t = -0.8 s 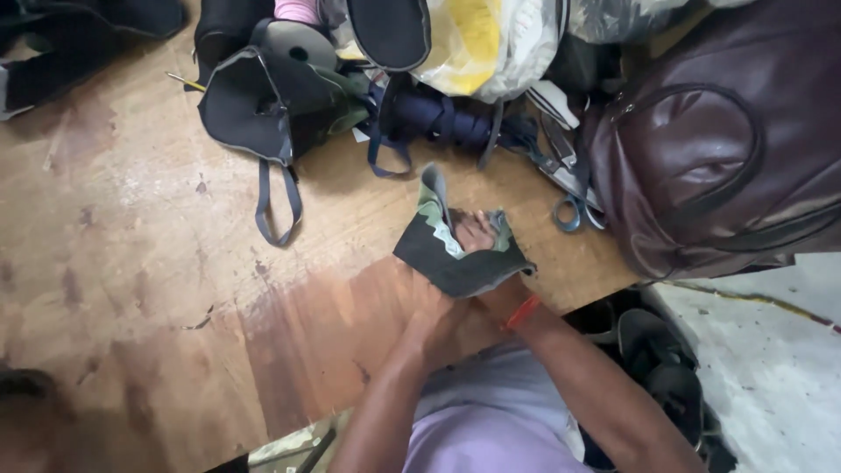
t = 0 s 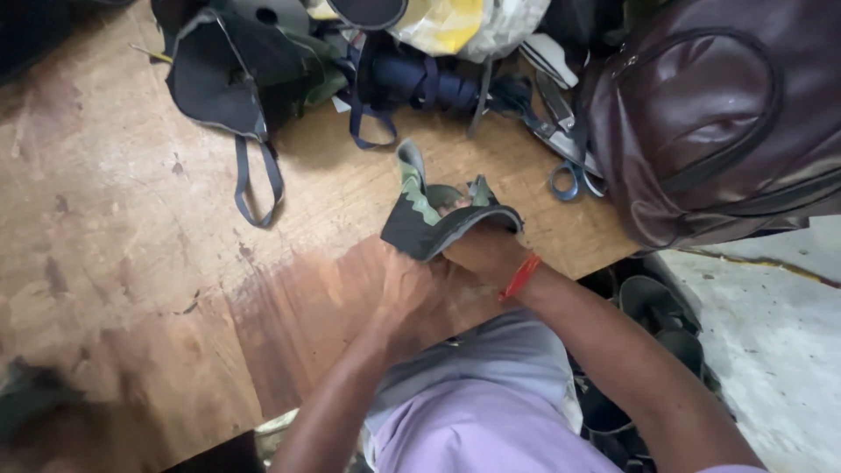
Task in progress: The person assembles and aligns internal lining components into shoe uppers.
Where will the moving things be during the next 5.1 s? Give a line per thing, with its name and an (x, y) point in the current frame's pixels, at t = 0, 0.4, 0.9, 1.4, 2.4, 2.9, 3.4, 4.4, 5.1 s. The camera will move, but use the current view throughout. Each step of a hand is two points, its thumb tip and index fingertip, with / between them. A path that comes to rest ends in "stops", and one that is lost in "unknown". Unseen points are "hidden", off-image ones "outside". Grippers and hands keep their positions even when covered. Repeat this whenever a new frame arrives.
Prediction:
black and green shoe upper: (444, 221) (454, 165) (431, 201) (435, 197) (427, 202) (430, 227) (435, 214) (413, 167) (359, 208)
left hand: (453, 238)/(462, 220) (413, 198)/(418, 180) (409, 269)/(427, 242) (424, 213)/(419, 183) (423, 215)/(420, 205) (423, 253)/(434, 227) (418, 294)/(420, 291) (433, 239)/(439, 220) (376, 219)/(380, 202)
right hand: (441, 239)/(433, 214) (452, 243)/(435, 224) (450, 248)/(459, 239) (455, 238)/(448, 220) (449, 234)/(439, 217) (461, 253)/(441, 221) (458, 243)/(451, 220) (421, 241)/(418, 213) (416, 219)/(411, 207)

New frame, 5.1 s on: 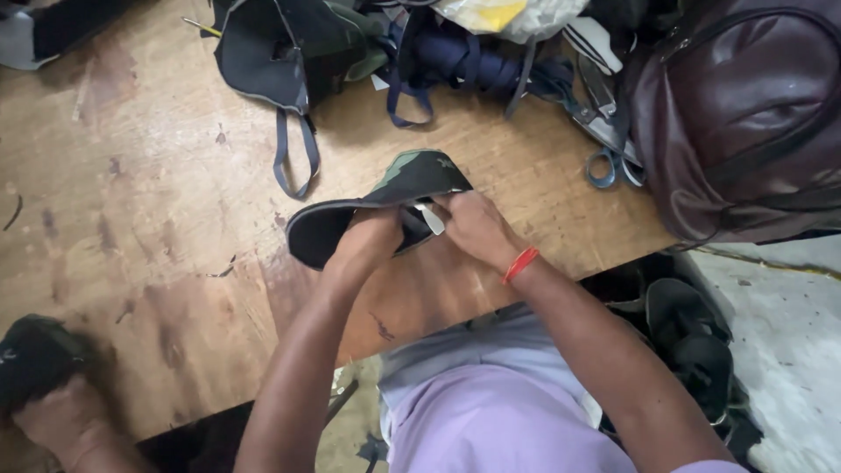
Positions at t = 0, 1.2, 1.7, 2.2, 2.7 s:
black and green shoe upper: (384, 200) (444, 199) (448, 193) (446, 202) (441, 200)
left hand: (399, 211)/(404, 196) (467, 216)/(465, 210) (462, 220)/(465, 199) (453, 214)/(461, 182) (462, 218)/(466, 189)
right hand: (438, 213)/(433, 201) (483, 207)/(484, 197) (485, 218)/(490, 213) (484, 224)/(481, 208) (485, 212)/(477, 189)

